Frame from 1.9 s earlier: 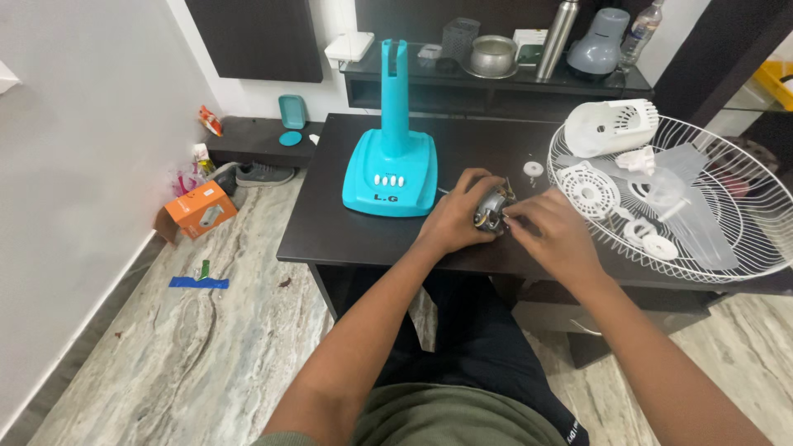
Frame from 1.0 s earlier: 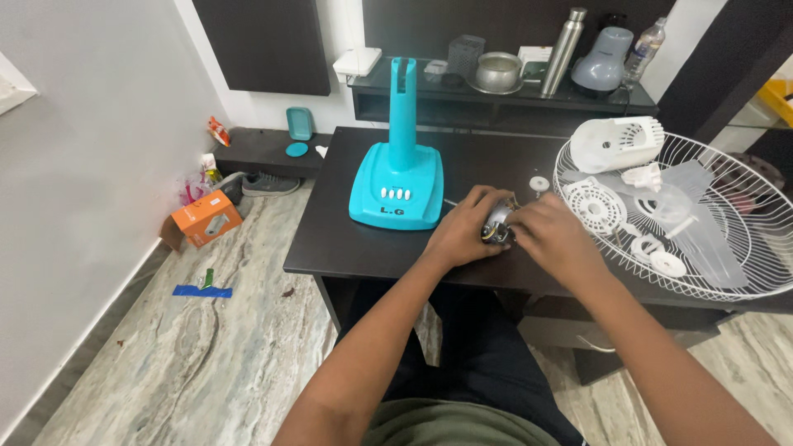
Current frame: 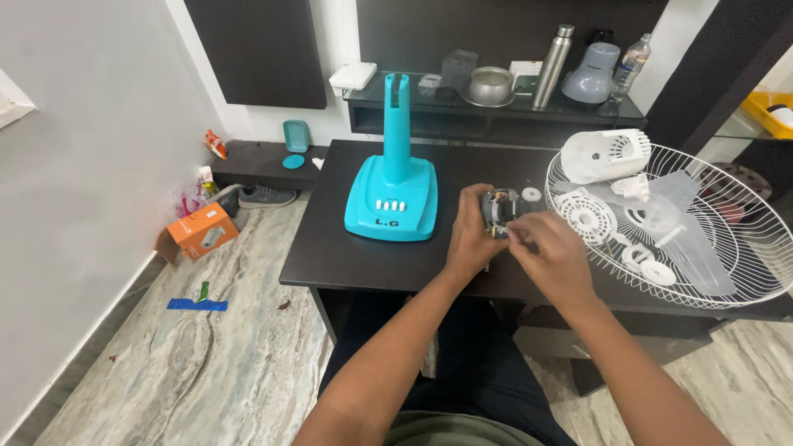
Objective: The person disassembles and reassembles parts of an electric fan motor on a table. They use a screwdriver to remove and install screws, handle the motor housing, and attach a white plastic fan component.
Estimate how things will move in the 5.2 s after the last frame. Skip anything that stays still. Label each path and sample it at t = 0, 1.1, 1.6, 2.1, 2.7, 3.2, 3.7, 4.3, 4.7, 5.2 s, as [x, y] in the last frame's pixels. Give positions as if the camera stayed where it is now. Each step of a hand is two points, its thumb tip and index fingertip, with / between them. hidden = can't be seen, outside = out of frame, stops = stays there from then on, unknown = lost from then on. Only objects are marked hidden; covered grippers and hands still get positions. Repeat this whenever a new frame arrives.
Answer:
metal fan motor: [499, 211] [521, 230] [509, 220] [496, 210] [485, 203] [488, 205] [489, 204] [498, 210] stops
left hand: [521, 233]/[488, 189] [532, 257]/[521, 203] [536, 246]/[496, 191] [524, 228]/[477, 188] [506, 223]/[467, 187] [512, 230]/[469, 173] [504, 229]/[481, 180] [512, 235]/[489, 192] stops
right hand: [510, 236]/[514, 224] [546, 234]/[548, 225] [542, 231]/[540, 219] [526, 225]/[525, 214] [501, 231]/[500, 219] [500, 225]/[498, 214] [506, 227]/[507, 217] [514, 239]/[516, 226] [509, 237]/[512, 229] [515, 241]/[509, 226]

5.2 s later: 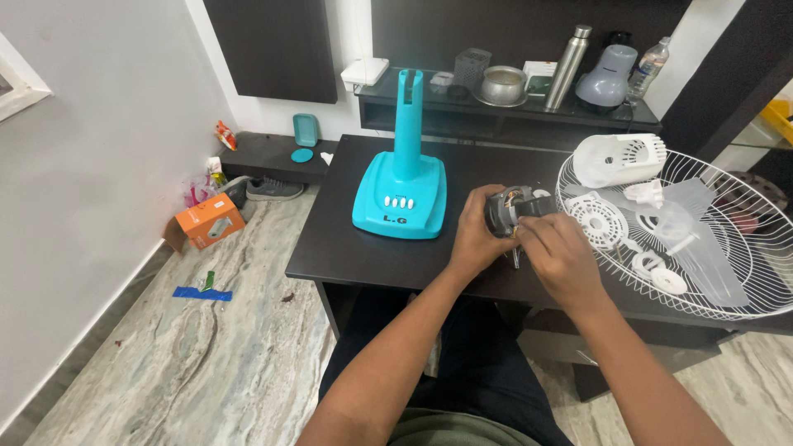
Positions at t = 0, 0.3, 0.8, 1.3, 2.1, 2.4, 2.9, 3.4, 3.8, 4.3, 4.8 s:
metal fan motor: [511, 211] [510, 211] [510, 210] [510, 209] [497, 202] [488, 199] [487, 200] [490, 202] stops
yellow screwdriver: [526, 241] [526, 241] [526, 241] [526, 241] [526, 241] [523, 233] [538, 233] [591, 208] [560, 221] [538, 216] [537, 217]
left hand: [524, 235]/[501, 190] [522, 236]/[502, 191] [521, 236]/[502, 190] [520, 236]/[499, 191] [510, 230]/[482, 186] [507, 222]/[473, 186] [508, 222]/[469, 186] [509, 224]/[473, 187] stops
right hand: [528, 242]/[523, 227] [527, 237]/[523, 226] [528, 230]/[528, 223] [525, 237]/[523, 226] [558, 235]/[550, 223] [516, 253]/[523, 243] [545, 247]/[541, 223] [574, 213]/[575, 195] [547, 226]/[547, 211] stops

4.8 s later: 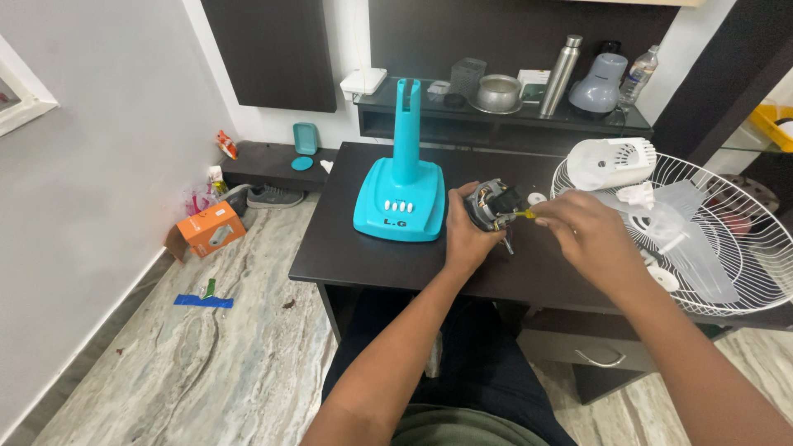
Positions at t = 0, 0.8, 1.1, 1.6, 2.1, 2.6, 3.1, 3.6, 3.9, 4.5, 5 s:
right hand: [543, 224]/[537, 211] [533, 229]/[556, 222] [533, 233]/[550, 217] [530, 231]/[553, 219] [529, 231]/[550, 221] [530, 226]/[548, 219] [528, 233]/[542, 206] [533, 236]/[545, 210] [525, 229]/[551, 223] [527, 236]/[540, 213] [532, 231]/[540, 218]

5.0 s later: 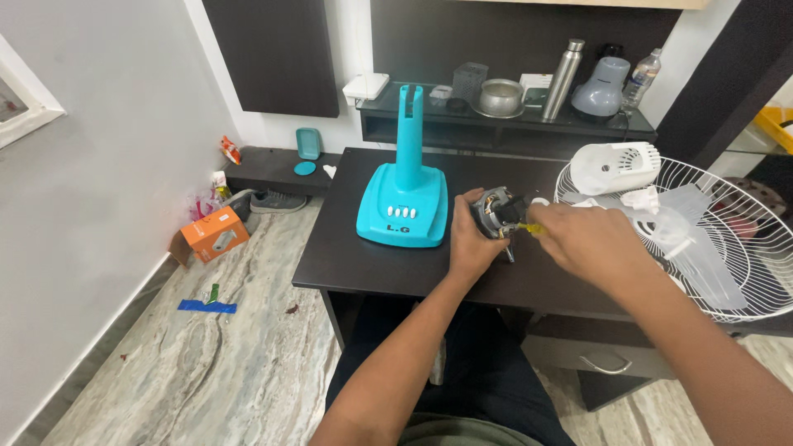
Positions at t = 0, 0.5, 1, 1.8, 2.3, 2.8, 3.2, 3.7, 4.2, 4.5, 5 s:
right hand: [536, 237]/[544, 224] [528, 235]/[545, 225] [529, 239]/[535, 223] [523, 238]/[532, 229] [523, 240]/[542, 237] [527, 234]/[542, 225] [525, 239]/[538, 223] [524, 238]/[533, 228] stops

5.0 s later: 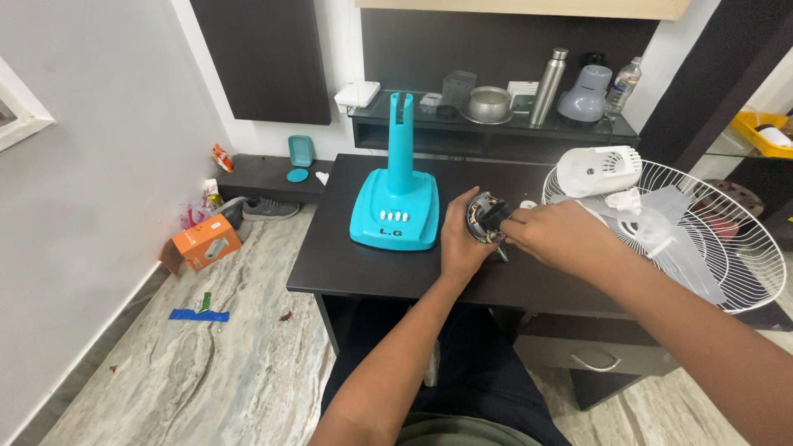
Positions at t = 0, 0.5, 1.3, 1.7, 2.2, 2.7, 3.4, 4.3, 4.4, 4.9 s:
yellow screwdriver: hidden hidden hidden [496, 240] hidden hidden hidden [544, 264] [533, 259] [521, 249]
right hand: [510, 243]/[520, 235] [505, 245]/[512, 235] [497, 241]/[512, 235] [496, 250]/[509, 234] [520, 249]/[512, 241] [501, 243]/[516, 240] [499, 236]/[513, 239] [538, 267]/[547, 257] [529, 262]/[534, 253] [516, 259]/[518, 251]

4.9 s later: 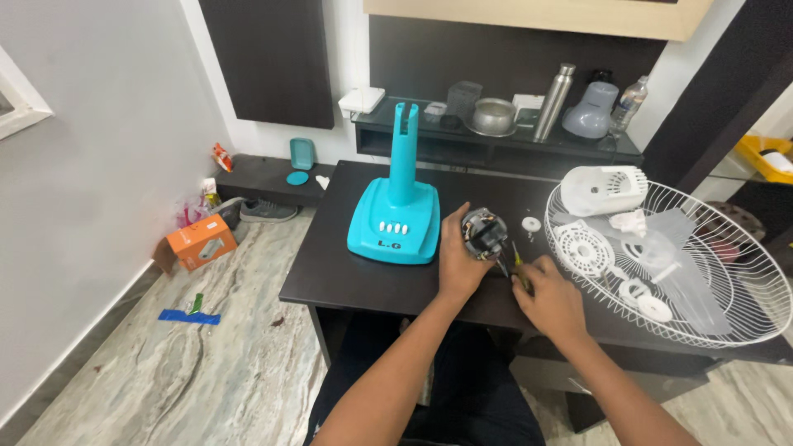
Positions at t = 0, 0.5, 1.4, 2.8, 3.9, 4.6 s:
metal fan motor: [484, 234] [477, 236] [484, 247] [479, 251] [472, 256] [493, 234]
left hand: [499, 253]/[466, 204] [495, 260]/[460, 212] [497, 276]/[466, 215] [435, 247]/[425, 217] [435, 268]/[433, 238] [434, 267]/[430, 226]
right hand: [515, 279]/[518, 271] [516, 279]/[516, 272] [522, 281]/[522, 267] [543, 254]/[544, 232] [469, 293]/[464, 227] [530, 225]/[483, 217]

